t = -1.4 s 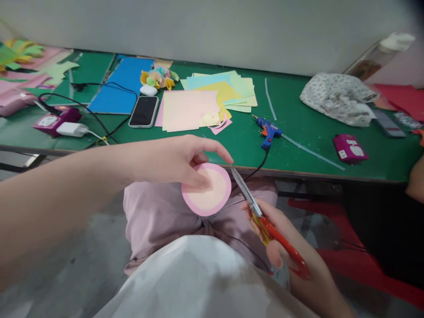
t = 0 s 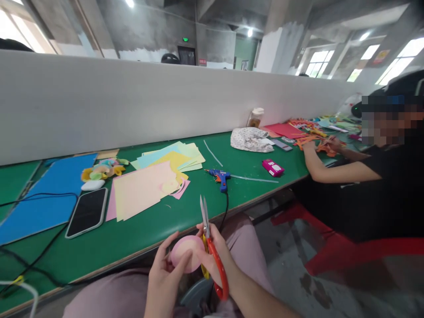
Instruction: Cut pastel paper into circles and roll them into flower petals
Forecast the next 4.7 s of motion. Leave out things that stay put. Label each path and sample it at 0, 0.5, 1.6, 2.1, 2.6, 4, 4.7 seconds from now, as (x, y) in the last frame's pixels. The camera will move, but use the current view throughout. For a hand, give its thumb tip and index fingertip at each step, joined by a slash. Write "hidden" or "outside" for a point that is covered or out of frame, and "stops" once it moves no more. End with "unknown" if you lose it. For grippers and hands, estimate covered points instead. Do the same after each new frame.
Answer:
pink paper circle with cream center: (187, 254) (187, 253) (171, 267) (174, 266) (172, 267) (168, 270) (167, 271)
scissors with red and yellow handles: (209, 245) (218, 241) (208, 281) hidden hidden (216, 281) (214, 281)
left hand: (191, 249)/(176, 233) (192, 247)/(175, 232) (176, 261)/(151, 239) (177, 260)/(153, 238) (176, 262)/(152, 237) (174, 262)/(152, 234) (171, 266)/(150, 234)
right hand: (197, 254)/(196, 229) (201, 247)/(205, 226) outside/(190, 269) unknown

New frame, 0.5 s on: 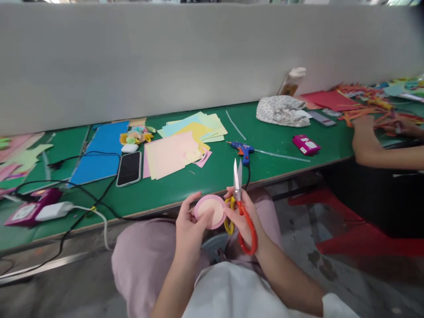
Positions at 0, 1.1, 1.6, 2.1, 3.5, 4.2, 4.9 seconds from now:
pink paper circle with cream center: (210, 212) (197, 219) (200, 219) (198, 220) (195, 221) stops
scissors with red and yellow handles: (239, 207) (230, 236) hidden hidden (236, 237) stops
left hand: (214, 208)/(199, 194) (201, 216)/(180, 195) (203, 215)/(181, 195) (201, 216)/(180, 193) (200, 216)/(180, 191) (198, 218)/(178, 191) (197, 220)/(181, 193)
right hand: (223, 209)/(227, 192) (223, 283)/(213, 224) unknown

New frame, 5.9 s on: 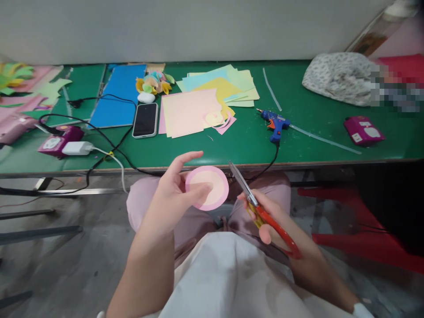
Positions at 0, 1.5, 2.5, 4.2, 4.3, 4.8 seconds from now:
pink paper circle with cream center: (207, 188) (217, 114) (221, 117) (192, 84) stops
scissors with red and yellow handles: (257, 209) (237, 103) (242, 104) (223, 110) stops
left hand: (212, 185)/(199, 154) (220, 109)/(216, 95) (226, 113)/(218, 100) (194, 79)/(167, 56) (195, 82)/(169, 58) (198, 86)/(169, 52)
right hand: (249, 218)/(239, 198) (223, 107)/(226, 92) (228, 110)/(232, 92) (211, 111)/(210, 104) (210, 120)/(211, 107) unknown

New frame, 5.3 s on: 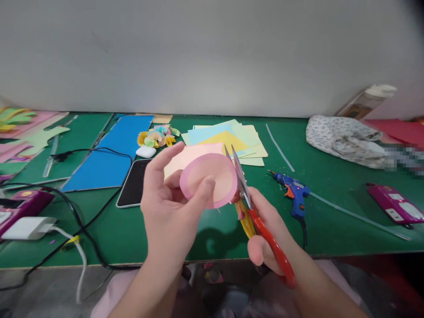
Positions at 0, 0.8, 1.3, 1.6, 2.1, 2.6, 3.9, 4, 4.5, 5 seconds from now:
pink paper circle with cream center: (209, 181) (210, 181) (211, 180) (209, 180) (207, 181) (204, 182) (207, 189) (208, 190) (211, 193) (213, 196)
scissors with red and yellow handles: (252, 213) (251, 214) (252, 215) (252, 215) (253, 218) (255, 218) (265, 222) (265, 222) (273, 227) (280, 229)
left hand: (213, 181)/(182, 146) (217, 179)/(184, 148) (215, 176)/(185, 147) (214, 179)/(183, 145) (212, 177)/(184, 144) (211, 179)/(184, 143) (213, 183)/(195, 148) (213, 183)/(195, 148) (217, 190)/(202, 151) (214, 192)/(206, 154)
right hand: (242, 251)/(227, 195) (251, 266)/(229, 198) unknown

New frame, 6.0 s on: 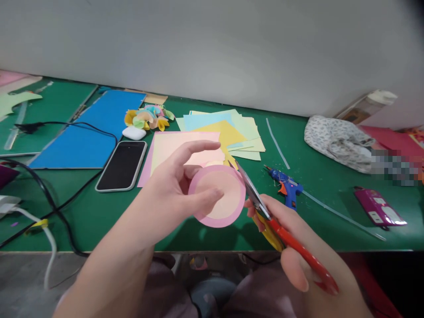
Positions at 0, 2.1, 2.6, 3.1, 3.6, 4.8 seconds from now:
pink paper circle with cream center: (217, 196) (218, 200) (220, 203) (224, 210) (229, 216) (233, 222)
scissors with red and yellow handles: (272, 224) hidden (278, 230) (287, 235) (295, 241) (306, 249)
left hand: (220, 190)/(216, 147) (222, 193)/(217, 150) (221, 197)/(222, 157) (228, 204)/(230, 165) (230, 212)/(237, 174) (236, 218)/(247, 187)

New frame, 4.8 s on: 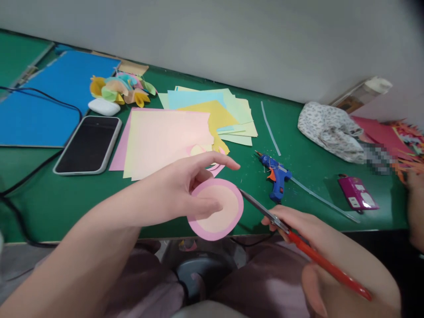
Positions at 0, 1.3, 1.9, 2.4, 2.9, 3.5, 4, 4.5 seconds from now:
pink paper circle with cream center: (215, 209) (220, 164) (221, 163) (195, 145) (88, 106) (159, 141) (168, 147) (168, 149)
scissors with red and yellow handles: (290, 236) (265, 168) (264, 169) (263, 172) (210, 220) (223, 207) (227, 205) (227, 207)
left hand: (218, 205)/(233, 172) (226, 163)/(223, 161) (223, 162)/(222, 164) (197, 145)/(196, 150) (88, 99)/(88, 104) (158, 135)/(156, 146) (165, 141)/(163, 144) (167, 144)/(164, 149)
right hand: (277, 237)/(267, 242) (235, 167)/(255, 152) (235, 171)/(255, 151) (232, 174)/(246, 154) outside/(182, 198) (205, 182)/(194, 185) (210, 181)/(198, 180) (217, 201)/(197, 184)

